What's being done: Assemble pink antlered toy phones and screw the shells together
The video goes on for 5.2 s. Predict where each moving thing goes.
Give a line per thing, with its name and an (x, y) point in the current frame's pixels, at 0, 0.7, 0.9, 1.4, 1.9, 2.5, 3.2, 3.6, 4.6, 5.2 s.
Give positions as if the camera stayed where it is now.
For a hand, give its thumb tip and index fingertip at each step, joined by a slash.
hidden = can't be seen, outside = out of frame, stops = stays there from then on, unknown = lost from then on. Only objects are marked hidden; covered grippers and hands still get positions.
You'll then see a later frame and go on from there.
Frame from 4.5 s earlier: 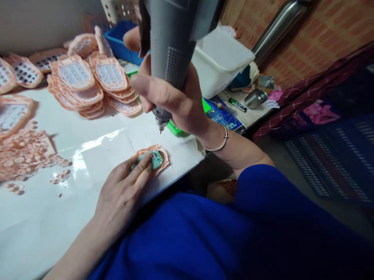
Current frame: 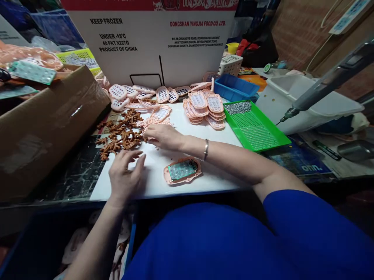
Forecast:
pink phone back shell with circuit board: (183, 171) (183, 171) (183, 171) (183, 171) (185, 168) (185, 169) (186, 169) (186, 169) (179, 155) (198, 94)
brown antler piece: hidden (162, 148) (176, 153) (194, 153) (206, 161) (203, 163) (204, 166) (203, 166) (192, 141) (193, 79)
left hand: (145, 156)/(144, 155) (154, 146)/(152, 141) (173, 153)/(167, 149) (193, 159)/(185, 158) (190, 176)/(187, 162) (191, 176)/(190, 162) (191, 176)/(190, 162) (190, 175)/(191, 161) (188, 159)/(174, 142) (192, 126)/(198, 129)
right hand: (146, 140)/(145, 142) (168, 149)/(167, 152) (182, 152)/(182, 152) (193, 156)/(196, 148) (201, 163)/(199, 156) (198, 164)/(196, 158) (199, 159)/(199, 156) (196, 158)/(195, 157) (196, 161)/(197, 144) (191, 100)/(198, 91)

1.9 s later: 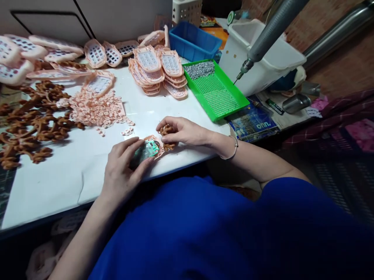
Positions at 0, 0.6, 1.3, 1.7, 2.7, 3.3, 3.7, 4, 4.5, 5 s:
pink phone back shell with circuit board: (147, 150) (147, 151) (149, 151) (149, 150) (135, 136) (142, 44) (140, 46) (143, 46) (147, 104) (164, 134)
brown antler piece: (168, 138) (165, 140) (166, 143) (166, 143) (145, 115) (123, 13) (119, 28) (115, 44) (107, 75) (139, 117)
pink phone front shell with keypad: (148, 59) (148, 59) (148, 59) (148, 59) (148, 59) hidden hidden hidden (149, 117) (173, 142)
left hand: (151, 157)/(146, 142) (152, 157)/(149, 142) (152, 158)/(149, 142) (151, 157)/(150, 141) (142, 139)/(122, 121) (131, 92)/(151, 99) (144, 99)/(161, 111) (143, 99)/(159, 111) (114, 96)/(140, 89) (157, 149)/(163, 129)
right hand: (161, 140)/(159, 133) (159, 143)/(156, 136) (159, 137)/(159, 133) (157, 136)/(156, 135) (154, 139)/(154, 119) (129, 53)/(141, 40) (135, 58)/(142, 42) (138, 62)/(143, 47) (139, 118)/(129, 83) (164, 162)/(154, 109)

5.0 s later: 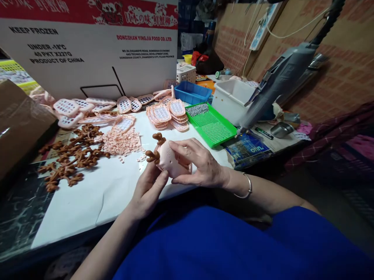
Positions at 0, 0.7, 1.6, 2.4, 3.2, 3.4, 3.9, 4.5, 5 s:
grey electric screwdriver: (278, 82) (278, 82) (278, 82) (278, 82) (278, 82) (258, 79) (253, 87) (241, 78) (238, 81)
pink phone back shell with circuit board: (171, 159) (162, 167) (161, 162) (155, 157) (176, 163) (186, 161) (184, 163) (189, 162) (188, 162)
brown antler piece: (155, 148) (152, 162) (147, 146) (140, 140) (171, 142) (183, 139) (180, 141) (186, 141) (185, 141)
left hand: (167, 170)/(171, 156) (162, 171)/(163, 158) (156, 162)/(154, 155) (150, 150)/(151, 146) (182, 153)/(176, 150) (192, 150)/(186, 149) (190, 150)/(183, 150) (195, 148)/(188, 148) (193, 148)/(187, 148)
right hand: (172, 180)/(166, 143) (169, 181)/(162, 157) (166, 164)/(171, 163) (161, 176)/(162, 157) (234, 96)/(233, 80) (223, 101)/(226, 96) (202, 117)/(208, 122) (206, 85)/(208, 91) (214, 87)/(214, 93)

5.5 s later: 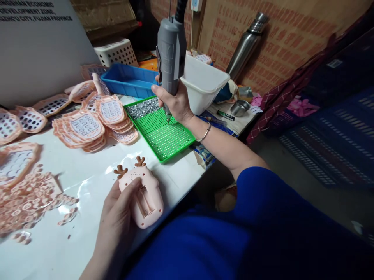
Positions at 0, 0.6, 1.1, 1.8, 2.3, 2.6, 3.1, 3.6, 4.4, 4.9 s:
grey electric screwdriver: (171, 62) hidden (100, 106) (176, 60) (173, 59) hidden hidden (125, 86) (170, 67) hidden
pink phone back shell with circuit board: (143, 196) (141, 196) (142, 204) (144, 197) (144, 197) (144, 196) (145, 200) (146, 201) (133, 184) (122, 183)
brown antler piece: (130, 166) (126, 168) (129, 167) (134, 166) (133, 167) (133, 167) (134, 169) (136, 171) (109, 163) (94, 171)
left hand: (142, 176)/(139, 170) (141, 178)/(138, 170) (142, 181)/(138, 176) (145, 179)/(141, 173) (144, 181)/(140, 174) (145, 182)/(140, 172) (143, 182)/(140, 170) (150, 186)/(144, 175) (136, 185)/(129, 169) (123, 180)/(116, 167)

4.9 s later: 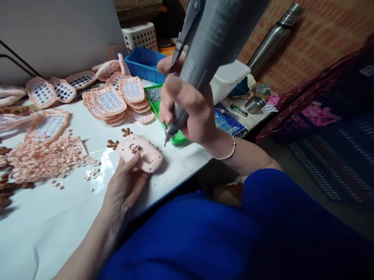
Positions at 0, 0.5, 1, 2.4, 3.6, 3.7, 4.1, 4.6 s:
grey electric screwdriver: (210, 47) (199, 63) (184, 75) (195, 47) (161, 105) (156, 102) hidden (128, 72)
pink phone back shell with circuit board: (140, 153) (141, 154) (140, 154) (144, 153) hidden hidden (112, 174) (92, 211)
brown antler piece: (119, 138) (120, 139) (120, 139) (126, 137) hidden hidden (129, 147) (76, 200)
right hand: (158, 74)/(163, 84) (142, 113)/(161, 131) (126, 138)/(145, 137) (173, 58)/(174, 67) (99, 186)/(142, 164) (101, 176)/(135, 159) (186, 95)/(197, 44) (87, 220)/(90, 194)

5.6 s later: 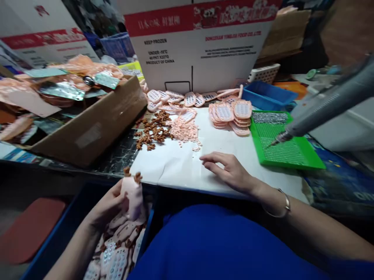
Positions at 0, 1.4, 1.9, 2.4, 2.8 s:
pink phone back shell with circuit board: hidden (83, 64) (90, 45) outside (220, 117)
left hand: (129, 192)/(135, 181) (93, 59)/(76, 55) unknown
right hand: (204, 162)/(198, 160) (205, 162)/(203, 170) (206, 166)/(202, 173) (205, 147)/(202, 143) (222, 140)/(223, 137)

